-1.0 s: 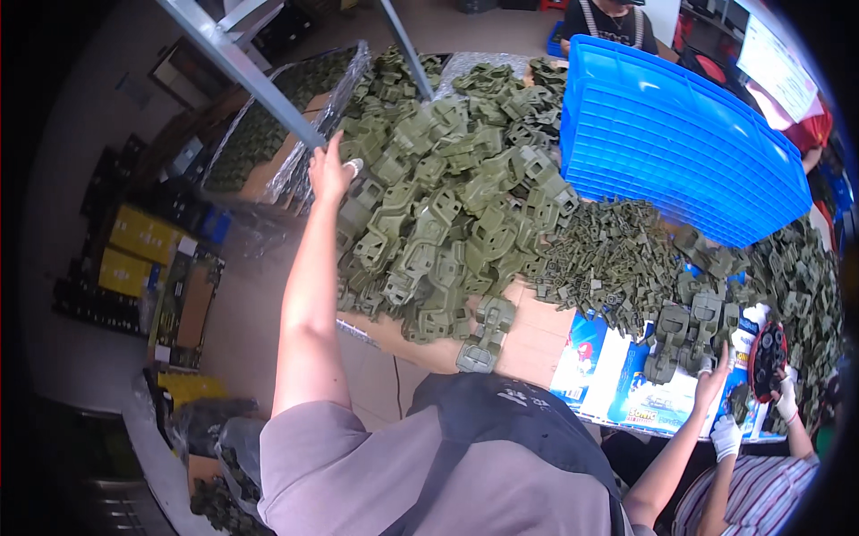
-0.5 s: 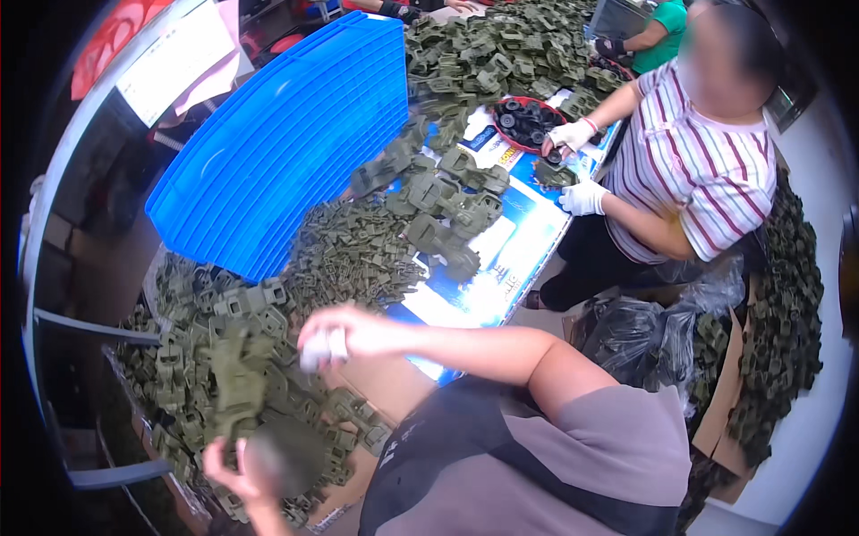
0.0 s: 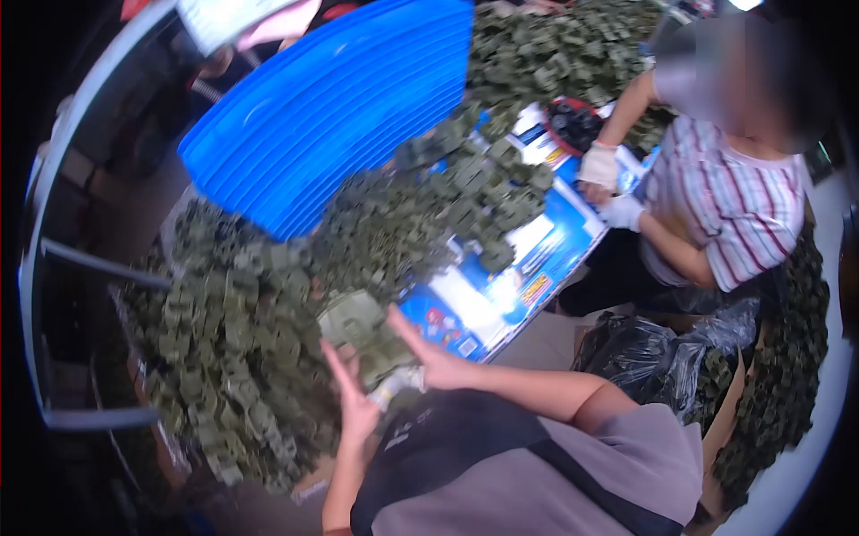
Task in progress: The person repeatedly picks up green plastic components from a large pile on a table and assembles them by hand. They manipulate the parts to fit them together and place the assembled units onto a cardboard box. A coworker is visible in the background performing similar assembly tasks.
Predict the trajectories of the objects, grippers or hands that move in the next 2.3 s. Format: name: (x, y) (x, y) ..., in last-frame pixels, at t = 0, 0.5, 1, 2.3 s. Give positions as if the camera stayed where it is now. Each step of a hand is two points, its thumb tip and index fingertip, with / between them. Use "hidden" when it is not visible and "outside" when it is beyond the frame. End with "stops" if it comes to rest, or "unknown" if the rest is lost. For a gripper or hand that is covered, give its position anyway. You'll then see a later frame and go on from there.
green plastic toy vehicle body shell: (349, 326) (320, 386) (357, 376) (394, 382)
dark green plastic vehicle part: (384, 355) (396, 336) (413, 358) (413, 358)
left hand: (402, 380)/(323, 337) (359, 415)/(304, 388) (326, 376)/(342, 354) (395, 382)/(381, 350)
right hand: (403, 370)/(397, 307) (459, 348)/(419, 309) (397, 233)/(382, 226) (418, 349)/(398, 345)

